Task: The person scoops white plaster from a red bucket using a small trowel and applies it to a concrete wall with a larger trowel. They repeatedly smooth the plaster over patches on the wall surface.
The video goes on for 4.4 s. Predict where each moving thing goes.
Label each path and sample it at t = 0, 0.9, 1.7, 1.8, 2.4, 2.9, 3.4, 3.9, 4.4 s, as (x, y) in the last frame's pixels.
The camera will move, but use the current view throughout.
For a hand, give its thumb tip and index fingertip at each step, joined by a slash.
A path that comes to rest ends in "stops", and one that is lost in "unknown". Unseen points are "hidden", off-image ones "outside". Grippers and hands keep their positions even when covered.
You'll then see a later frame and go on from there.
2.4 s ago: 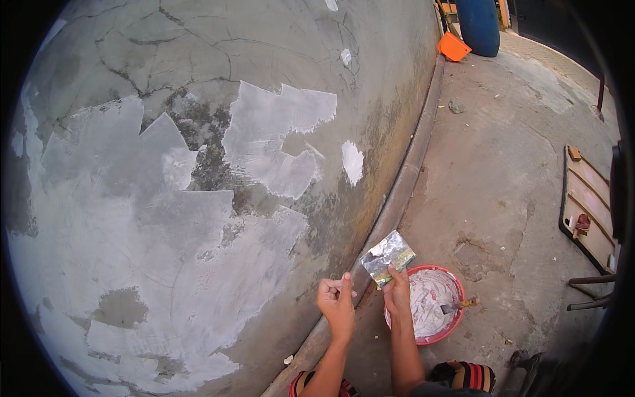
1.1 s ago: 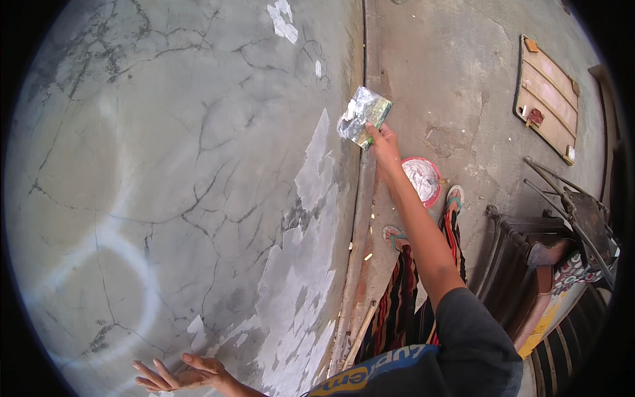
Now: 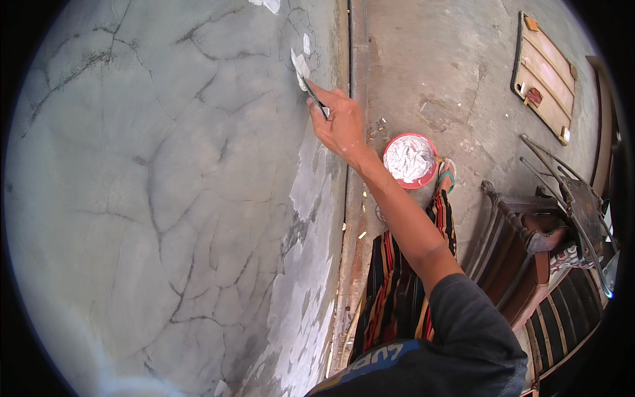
wide flat metal plastering trowel: (310, 87) (315, 99) (324, 145) (324, 108) (334, 102) (328, 114) (288, 181) (264, 240) (297, 190)
left hand: (205, 389)/outside (205, 396)/outside outside outside outside outside unknown
right hand: (311, 105)/(306, 83) (328, 115)/(315, 99) (351, 167)/(326, 144) (352, 130)/(325, 106) (341, 124)/(333, 104) (335, 133)/(332, 124) (304, 197)/(296, 176) (285, 255)/(272, 225) (311, 208)/(300, 186)

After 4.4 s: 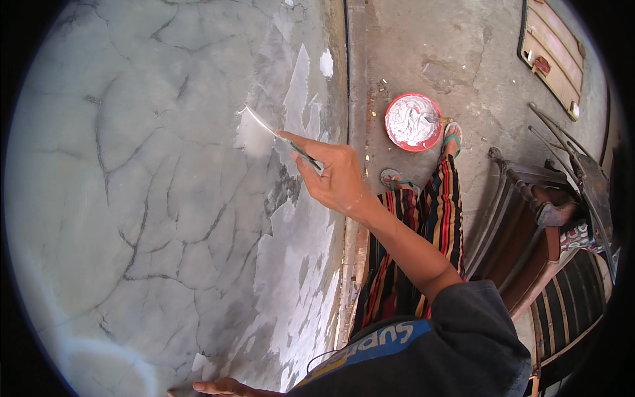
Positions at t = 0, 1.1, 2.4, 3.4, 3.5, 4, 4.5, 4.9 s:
wide flat metal plastering trowel: (282, 140) (329, 40) (259, 172) (248, 207) (275, 137) (211, 268) (201, 296) (195, 189)
right hand: (298, 160)/(285, 136) (335, 49)/(333, 46) (284, 194)/(269, 160) (285, 227)/(263, 205) (293, 161)/(288, 141) (265, 280)/(223, 263) (246, 293)/(206, 289) (251, 209)/(209, 188)

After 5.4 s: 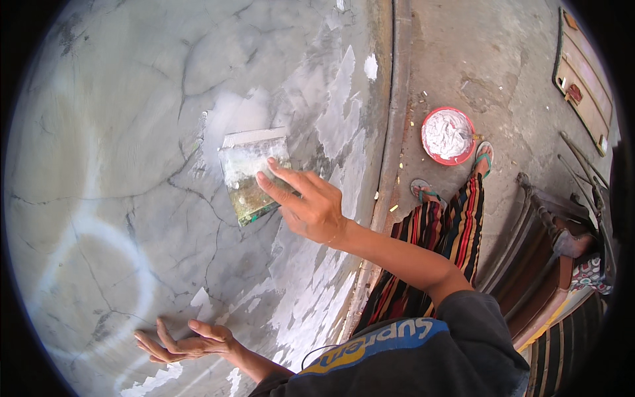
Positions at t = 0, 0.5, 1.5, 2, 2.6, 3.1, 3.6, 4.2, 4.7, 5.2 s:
wide flat metal plastering trowel: (256, 176) (270, 135) (263, 126) (279, 89) (261, 89) (266, 38) (276, 9) (258, 7) (179, 49) (192, 57)
left hand: (188, 324)/(152, 320) (188, 322)/(154, 319) (189, 320)/(153, 319) (189, 322)/(154, 322) (189, 318)/(154, 320) (189, 319)/(156, 323) (190, 318)/(156, 323) (187, 316)/(159, 322) (190, 318)/(163, 323) (200, 316)/(162, 324)
right hand: (286, 195)/(260, 179) (320, 157)/(288, 128) (305, 147)/(280, 122) (309, 112)/(297, 89) (298, 115)/(275, 89) (292, 75)/(274, 33) (302, 38)/(299, 15) (286, 47)/(269, 22) (203, 58)/(195, 29) (212, 80)/(210, 55)

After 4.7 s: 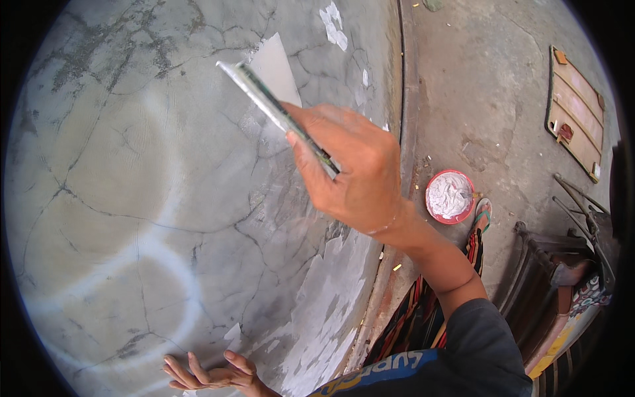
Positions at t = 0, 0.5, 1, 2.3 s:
wide flat metal plastering trowel: (276, 112) (277, 120) (283, 64) (256, 52)
left hand: (210, 353)/(186, 353) (228, 351)/(186, 355) stops
right hand: (297, 127)/(294, 100) (294, 145)/(293, 123) (299, 84)/(304, 69) (272, 78)/(275, 72)

